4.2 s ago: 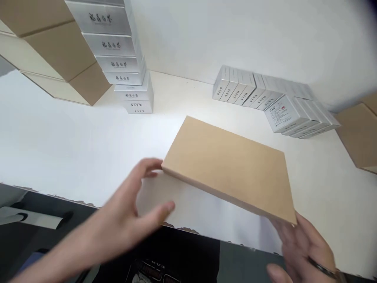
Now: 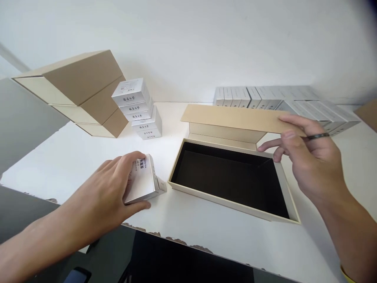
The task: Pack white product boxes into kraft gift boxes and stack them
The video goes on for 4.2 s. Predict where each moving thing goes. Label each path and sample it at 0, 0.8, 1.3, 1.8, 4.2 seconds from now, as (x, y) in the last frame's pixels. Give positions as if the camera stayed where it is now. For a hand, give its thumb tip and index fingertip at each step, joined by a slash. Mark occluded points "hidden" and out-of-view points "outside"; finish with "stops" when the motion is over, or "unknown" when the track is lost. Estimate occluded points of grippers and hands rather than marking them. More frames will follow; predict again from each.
kraft gift box with hinged lid: (233, 169) (238, 168) (242, 168) (247, 169) hidden
white product box: (141, 179) (126, 155) (190, 157) (219, 173) (198, 196)
pair of white product boxes: (132, 96) (132, 96) (132, 96) (132, 96) (119, 87)
left hand: (148, 193)/(144, 159) (141, 176)/(133, 149) (176, 178)/(187, 136) (193, 191)/(223, 159) (111, 98)/(100, 96)

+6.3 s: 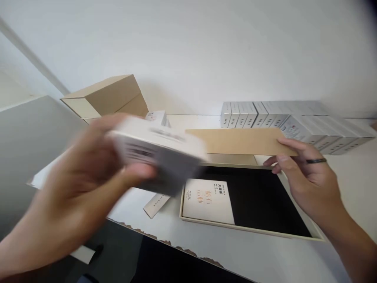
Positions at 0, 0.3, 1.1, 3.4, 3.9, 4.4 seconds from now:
kraft gift box with hinged lid: (247, 189) (239, 191) (235, 185) hidden hidden (247, 187)
white product box: (157, 204) (157, 204) hidden (169, 181) (152, 198) (148, 189)
pair of white product boxes: (159, 156) (269, 199) (263, 214) (260, 209) stops
left hand: (177, 170)/(171, 134) (269, 187)/(274, 184) (268, 201)/(260, 198) (168, 198)/(172, 164) (143, 180)/(131, 190) (141, 212)/(146, 178)

